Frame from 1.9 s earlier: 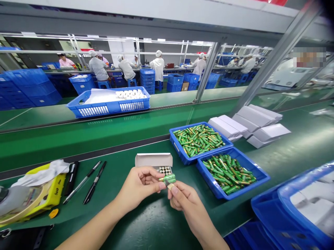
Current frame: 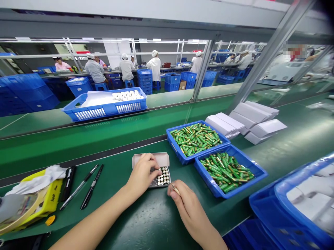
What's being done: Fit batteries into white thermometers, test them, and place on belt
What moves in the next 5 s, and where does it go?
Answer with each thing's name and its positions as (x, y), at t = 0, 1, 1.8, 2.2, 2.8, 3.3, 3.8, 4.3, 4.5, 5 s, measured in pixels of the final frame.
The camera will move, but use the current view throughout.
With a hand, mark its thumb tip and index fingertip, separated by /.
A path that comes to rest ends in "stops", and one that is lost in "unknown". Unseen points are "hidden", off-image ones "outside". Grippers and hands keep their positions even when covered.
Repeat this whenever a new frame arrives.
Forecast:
small knife with tape-wrapped handle: (175, 189) (169, 187) (186, 182) (187, 187) (229, 170) (197, 180) (175, 193) (185, 189) (190, 190) (195, 183)
pair of green batteries: (155, 172) (165, 181) (171, 187) (176, 208) hidden hidden hidden hidden hidden hidden
pair of green batteries: hidden hidden hidden hidden hidden (159, 170) (170, 180) (172, 185) (172, 188) (184, 187)
left hand: (160, 170)/(160, 171) (166, 190)/(161, 181) (166, 194)/(170, 193) (163, 181)/(167, 181) (158, 169)/(161, 170) (161, 169)/(162, 171) (169, 181)/(167, 173) (171, 191)/(166, 192) (170, 196)/(167, 196) (171, 199)/(180, 197)
right hand: (172, 189)/(169, 196) (169, 186)/(173, 205) (178, 180)/(179, 186) (173, 197)/(184, 194) (217, 166)/(223, 172) (192, 180)/(189, 192) (170, 191)/(170, 207) (179, 186)/(186, 206) (191, 184)/(197, 204) (179, 188)/(190, 191)

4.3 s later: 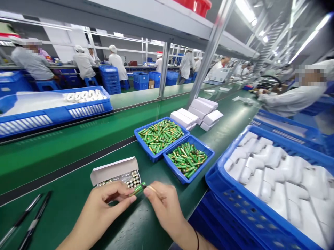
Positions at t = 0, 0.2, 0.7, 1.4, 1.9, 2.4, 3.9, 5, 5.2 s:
small knife with tape-wrapped handle: (151, 189) (156, 188) (160, 179) (180, 156) (180, 158) (170, 172) (167, 176) (188, 158) (188, 158)
pair of green batteries: (138, 189) (139, 192) (149, 187) hidden hidden hidden hidden hidden hidden
pair of green batteries: hidden hidden hidden hidden hidden (129, 181) (136, 218) hidden hidden
left hand: (137, 196)/(132, 198) (137, 201)/(134, 203) (136, 205)/(145, 199) (126, 180)/(130, 178) (131, 183)/(131, 184) (130, 180)/(130, 180) (135, 217)/(136, 215) (127, 185)/(129, 187) (127, 180)/(129, 180)
right hand: (145, 188)/(154, 205) (156, 181)/(163, 199) (144, 190)/(157, 188) (179, 157)/(181, 162) (178, 157)/(177, 158) (167, 172)/(167, 180) (159, 182)/(160, 195) (182, 157)/(185, 160) (182, 158)/(185, 161)

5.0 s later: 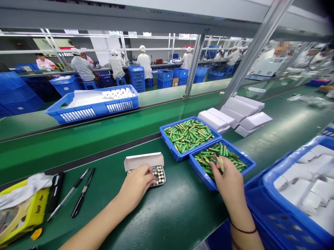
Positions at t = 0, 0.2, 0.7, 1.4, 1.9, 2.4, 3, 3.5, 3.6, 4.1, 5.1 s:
small knife with tape-wrapped handle: (220, 164) (221, 164) (214, 175) (175, 193) (180, 186) (217, 174) (223, 165) (222, 168) (216, 171) (170, 197) (176, 189)
pair of green batteries: hidden hidden (153, 172) (167, 184) (170, 191) (202, 171) hidden hidden hidden hidden hidden
pair of green batteries: hidden hidden hidden hidden hidden hidden hidden hidden hidden (161, 182) (166, 196)
left hand: (153, 178)/(154, 180) (153, 174)/(154, 174) (152, 171)/(153, 172) (166, 188)/(162, 180) (163, 203)/(170, 200) (151, 174)/(152, 170) (153, 176)/(157, 176) (153, 184)/(156, 184) (154, 184)/(157, 184) (160, 179)/(159, 174) (159, 209)/(166, 206)
right hand: (212, 162)/(215, 166) (213, 163)/(217, 167) (203, 171)/(204, 176) (167, 192)/(173, 209) (173, 186)/(181, 192) (199, 171)/(210, 178) (213, 163)/(218, 169) (208, 165)/(213, 171) (203, 167)/(209, 174) (164, 196)/(172, 212) (168, 191)/(174, 194)

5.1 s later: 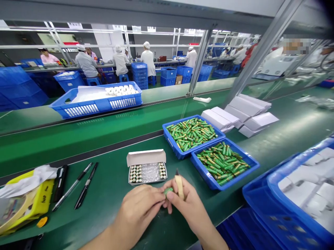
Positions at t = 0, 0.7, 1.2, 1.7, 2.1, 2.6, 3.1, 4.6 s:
small knife with tape-wrapped handle: (179, 185) (229, 164) (229, 167) (204, 174) (190, 183) (177, 189) (187, 187) (205, 169)
pair of green batteries: hidden hidden hidden hidden (161, 173) (170, 177) (171, 193) hidden
left hand: (161, 203)/(169, 201) (152, 176)/(155, 175) (161, 178)/(163, 178) (162, 179)/(163, 178) (166, 176)/(163, 173) (172, 181)/(167, 172) (166, 202)/(171, 200) (156, 174)/(168, 164)
right hand: (171, 187)/(177, 190) (218, 162)/(224, 168) (218, 163)/(222, 170) (195, 172)/(199, 179) (181, 181)/(185, 191) (171, 186)/(174, 204) (181, 185)/(183, 191) (203, 170)/(201, 176)

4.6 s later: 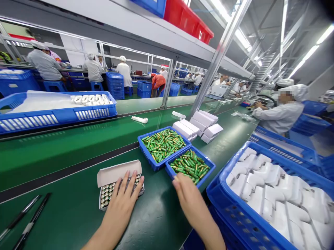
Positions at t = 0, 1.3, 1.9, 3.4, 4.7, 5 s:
small knife with tape-wrapped handle: (176, 178) hidden (158, 187) stops
white thermometer: (139, 120) (129, 120) (113, 117) hidden hidden hidden
green batteries: hidden hidden (169, 140) (86, 161) hidden hidden
left hand: (130, 192)/(143, 178) (132, 125)/(132, 120) (117, 117)/(116, 116) (45, 127)/(59, 122) (79, 129)/(89, 120) (55, 141)/(83, 129)
right hand: (175, 179)/(174, 184) (163, 142)/(159, 142) (169, 142)/(165, 143) (85, 166)/(88, 162) (95, 142)/(97, 143) (93, 146)/(91, 158)

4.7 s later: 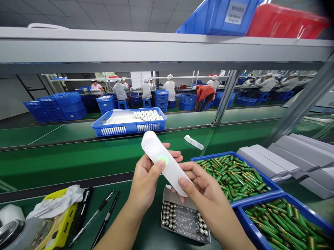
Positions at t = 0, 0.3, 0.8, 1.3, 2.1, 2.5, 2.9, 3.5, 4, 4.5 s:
white thermometer: hidden (163, 171) (184, 158) (140, 155) (128, 161) stops
white thermometer: (194, 142) (194, 142) (194, 142) (194, 142) (190, 141) (247, 155) (192, 157) (165, 163) (171, 168) (176, 170)
green batteries: hidden hidden hidden hidden hidden (206, 169) (207, 160) (186, 178) (185, 184) (194, 190)
left hand: (165, 158)/(168, 147) (160, 174)/(168, 158) (173, 159)/(173, 147) (137, 160)/(136, 152) (175, 148)/(172, 144) (163, 151)/(164, 148) (163, 151)/(166, 151) (172, 165)/(149, 134) (174, 170)/(158, 137) (181, 173)/(160, 138)
right hand: (177, 174)/(172, 170) (175, 178)/(167, 186) (183, 166)/(180, 176) (210, 178)/(206, 166) (207, 176)/(203, 173) (204, 166)/(204, 168) (214, 156)/(208, 154) (190, 186)/(190, 191) (186, 183)/(193, 187) (194, 179)/(201, 178)

